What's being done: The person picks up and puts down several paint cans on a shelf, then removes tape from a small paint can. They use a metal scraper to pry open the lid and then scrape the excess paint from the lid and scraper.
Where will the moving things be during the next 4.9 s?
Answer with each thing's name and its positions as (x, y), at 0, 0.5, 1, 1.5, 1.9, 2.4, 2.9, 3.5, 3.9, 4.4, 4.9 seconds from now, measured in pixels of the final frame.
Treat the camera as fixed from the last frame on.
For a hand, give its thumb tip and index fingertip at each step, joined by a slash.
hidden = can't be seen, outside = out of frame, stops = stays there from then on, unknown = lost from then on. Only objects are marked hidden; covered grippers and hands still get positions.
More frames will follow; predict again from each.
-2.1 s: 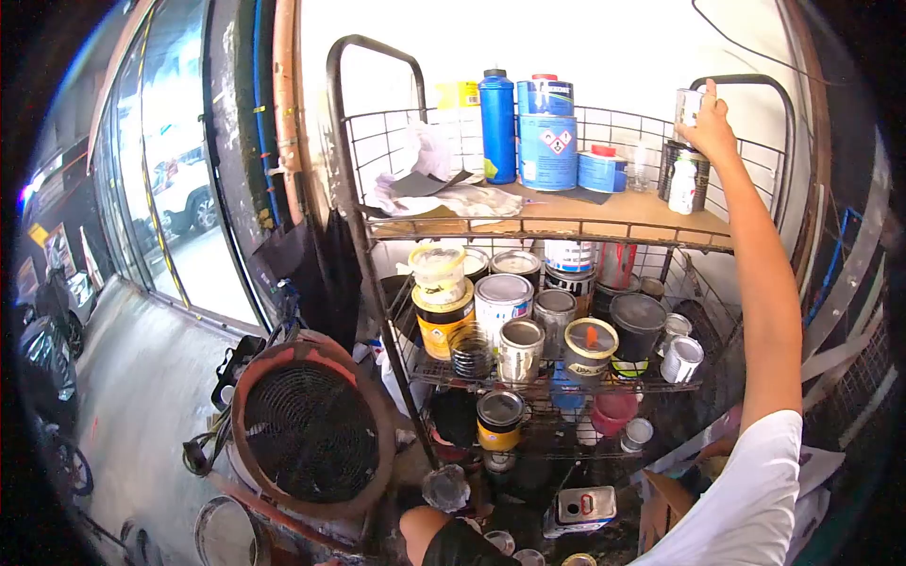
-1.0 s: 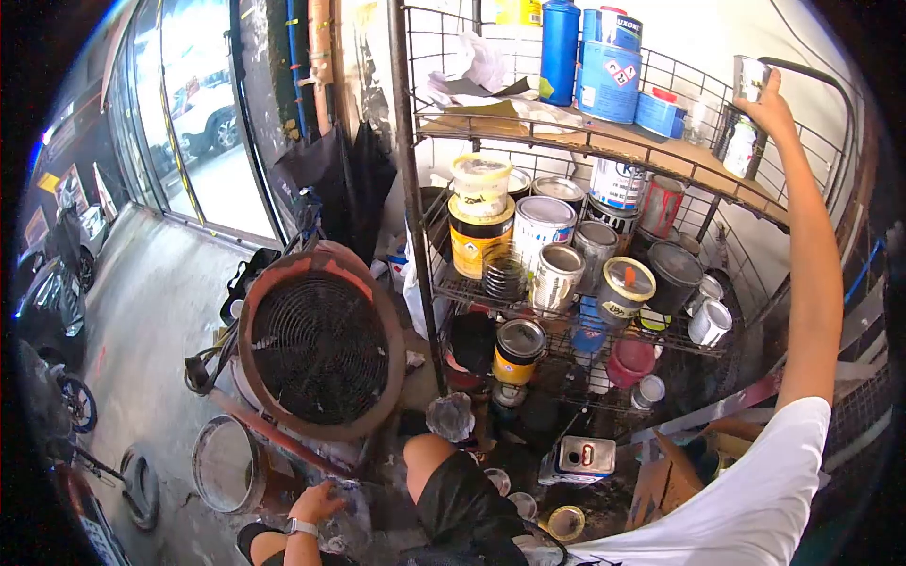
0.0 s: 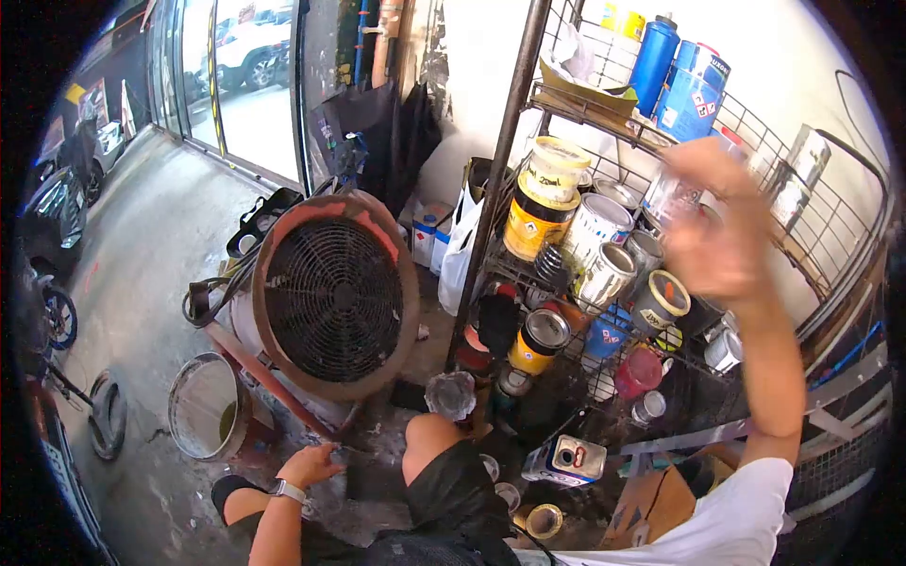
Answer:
plastic paint tub with yellow-taped lid: (556, 167) (556, 168) (551, 325) (384, 404) (348, 408) (344, 398) (347, 396) (343, 403) (344, 403) (334, 406) (331, 415)
left hand: (340, 469)/(331, 447) (343, 480)/(340, 454) (364, 486)/(381, 454) (348, 459)/(347, 404) (341, 442)/(348, 408) (346, 431)/(333, 399) (348, 428)/(334, 398) (319, 425)/(349, 401) (321, 426)/(349, 403) (340, 441)/(330, 387) (347, 448)/(318, 386)
right hand: (680, 172)/(693, 125) (542, 162)/(590, 133) (562, 348)/(577, 260) (392, 430)/(384, 329) (356, 423)/(343, 358) (360, 404)/(353, 362) (364, 395)/(360, 364) (354, 402)/(350, 367) (355, 403)/(352, 367) (340, 436)/(346, 371) (344, 448)/(333, 383)

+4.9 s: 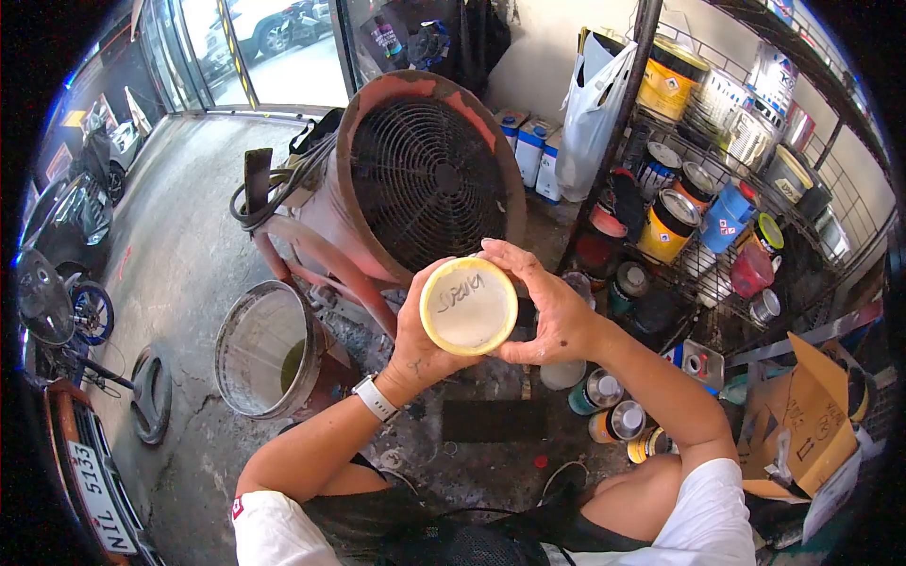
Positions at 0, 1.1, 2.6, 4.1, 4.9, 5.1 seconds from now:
plastic paint tub with yellow-taped lid: (469, 306) (468, 301) (467, 305) (468, 304) (493, 324) (472, 353)
left hand: (497, 351)/(452, 260) (489, 349)/(469, 275) (487, 348)/(485, 276) (489, 349)/(477, 275) (476, 365)/(473, 281) (415, 317)/(421, 258)
right hand: (497, 349)/(488, 242) (483, 348)/(496, 240) (513, 320)/(494, 256) (509, 322)/(501, 257) (494, 364)/(486, 269) (481, 384)/(461, 307)

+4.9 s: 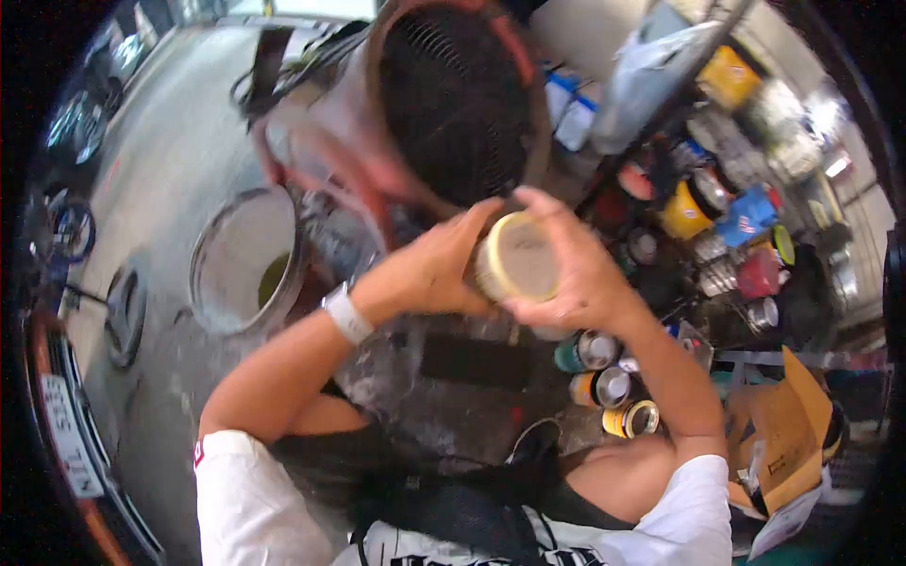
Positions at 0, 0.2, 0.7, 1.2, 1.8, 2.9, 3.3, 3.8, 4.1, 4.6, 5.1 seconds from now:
plastic paint tub with yellow-taped lid: (517, 259) (483, 288) (390, 342) (390, 330) stops
yellow and black Nason paint can: (729, 74) (729, 74) (729, 74) (729, 74) (729, 74) (729, 74) (729, 74) (730, 69) (742, 62) (756, 58) (749, 58)
left hand: (490, 302)/(502, 207) (428, 237)/(448, 170) (399, 211)/(414, 173) (350, 141)/(356, 102) (359, 173)/(341, 93) (357, 199)/(333, 152) (351, 197)/(331, 151) (356, 198)/(334, 151) stops
right hand: (514, 304)/(524, 196) (488, 325)/(482, 234) (403, 363)/(377, 330) (440, 348)/(419, 331) (481, 329)/(471, 316) (553, 331)/(553, 312) (649, 219)/(665, 203) (728, 55)/(746, 31) (736, 64)/(757, 20) (750, 79)/(774, 29) (746, 78)/(765, 28)

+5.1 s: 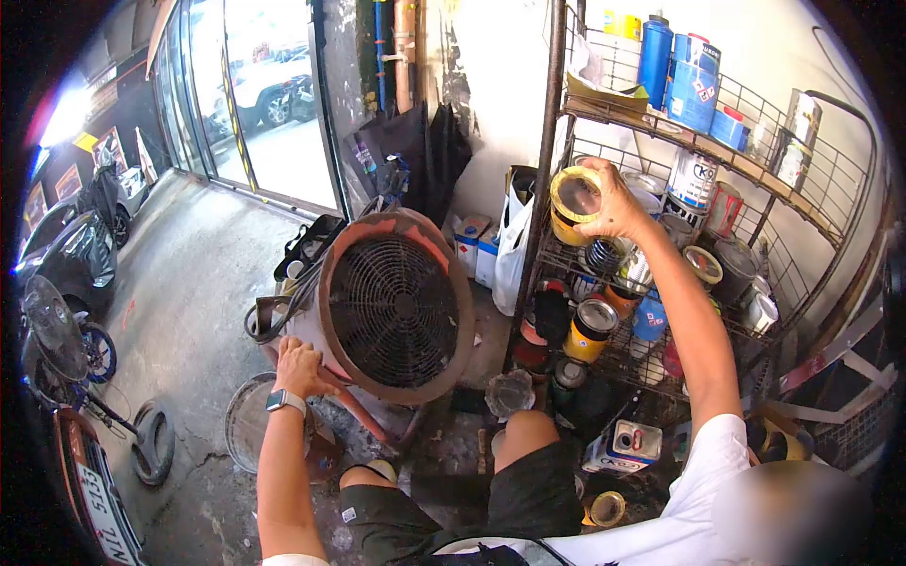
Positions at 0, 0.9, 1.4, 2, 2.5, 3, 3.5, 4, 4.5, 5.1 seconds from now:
yellow and black Nason paint can: (576, 204) (576, 210) (577, 211) (586, 182) (603, 168) (592, 234) (534, 325) (515, 373) (492, 392) (486, 396)
right hand: (576, 225)/(583, 162) (559, 202)/(579, 152) (558, 203)/(585, 153) (579, 167)/(618, 127) (624, 151)/(649, 147) (634, 229)/(634, 178) (573, 324)/(554, 230) (552, 371)/(504, 267) (526, 389)/(472, 287) (506, 393)/(466, 311)

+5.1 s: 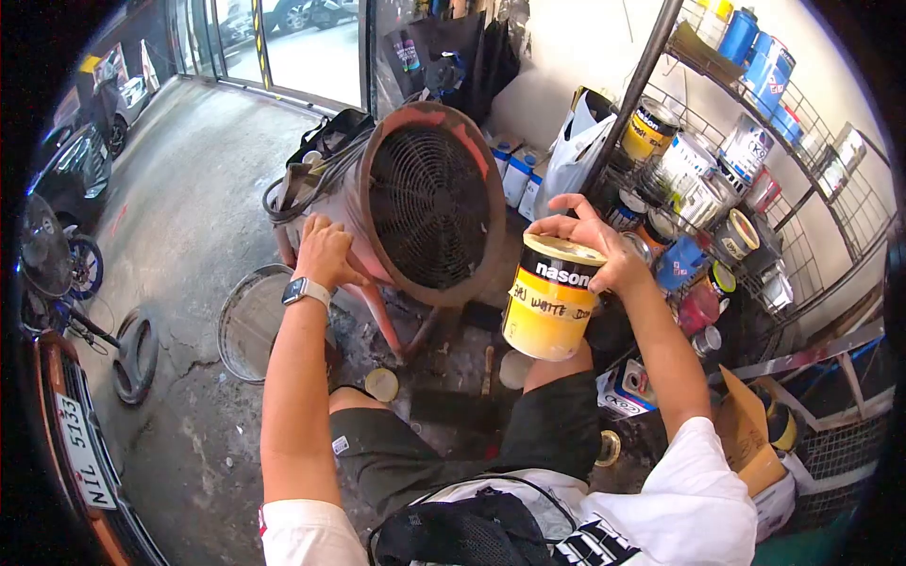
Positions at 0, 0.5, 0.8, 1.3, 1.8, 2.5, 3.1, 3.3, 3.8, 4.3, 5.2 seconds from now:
yellow and black Nason paint can: (553, 297) (536, 306) (488, 358) (421, 448) (426, 443) (420, 415) (449, 355) (439, 356) (307, 402) (257, 393) (262, 433)
left hand: (361, 282)/(345, 249) (360, 281)/(344, 247) (357, 281)/(343, 247) (357, 279)/(343, 248) (362, 280)/(344, 248) (363, 281)/(344, 251) (469, 386)/(422, 328) (460, 387)/(415, 330) (306, 435)/(296, 372) (257, 432)/(226, 362) (274, 469)/(267, 462)
right hand: (594, 290)/(550, 202) (558, 303)/(537, 230) (494, 381)/(480, 318) (434, 459)/(402, 438) (442, 455)/(427, 411) (435, 428)/(412, 383) (466, 368)/(441, 302) (457, 370)/(441, 300) (316, 434)/(315, 370) (279, 432)/(263, 364) (286, 444)/(250, 405)

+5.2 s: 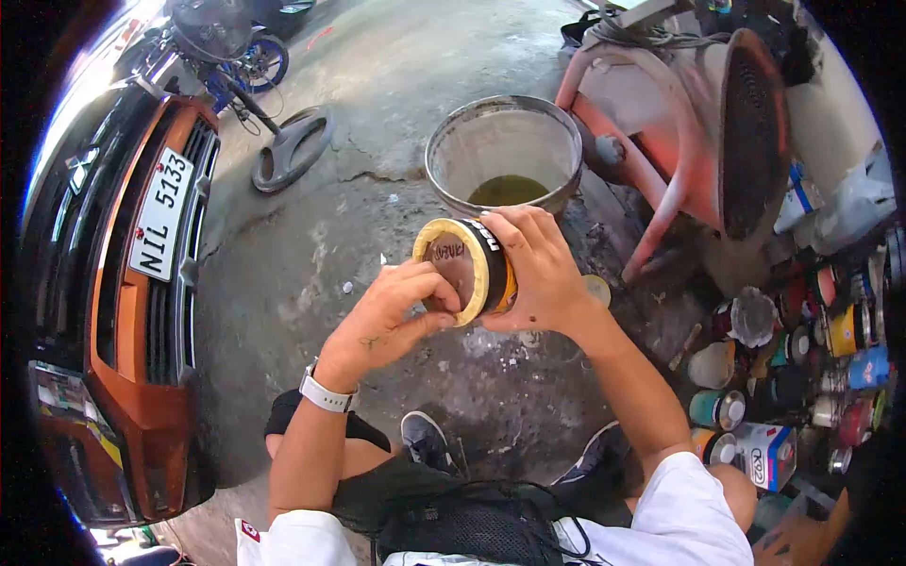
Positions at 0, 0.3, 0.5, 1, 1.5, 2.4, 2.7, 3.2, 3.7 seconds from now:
yellow and black Nason paint can: (470, 269) (475, 269) (464, 265) (444, 265) (426, 285) (410, 286) (407, 294) (403, 303) (405, 329)
left hand: (449, 329)/(449, 314) (443, 315)/(438, 304) (437, 311)/(430, 305) (424, 322)/(420, 316) (388, 293)/(367, 265) (362, 281)/(346, 265) (361, 283)/(351, 282) (346, 275)/(339, 280) (367, 307)/(365, 282)
right hand: (487, 303)/(487, 216) (489, 306)/(493, 218) (477, 311)/(486, 216) (459, 319)/(471, 212) (445, 324)/(448, 238) (427, 320)/(437, 239) (426, 331)/(430, 248) (419, 345)/(423, 257) (420, 381)/(411, 282)

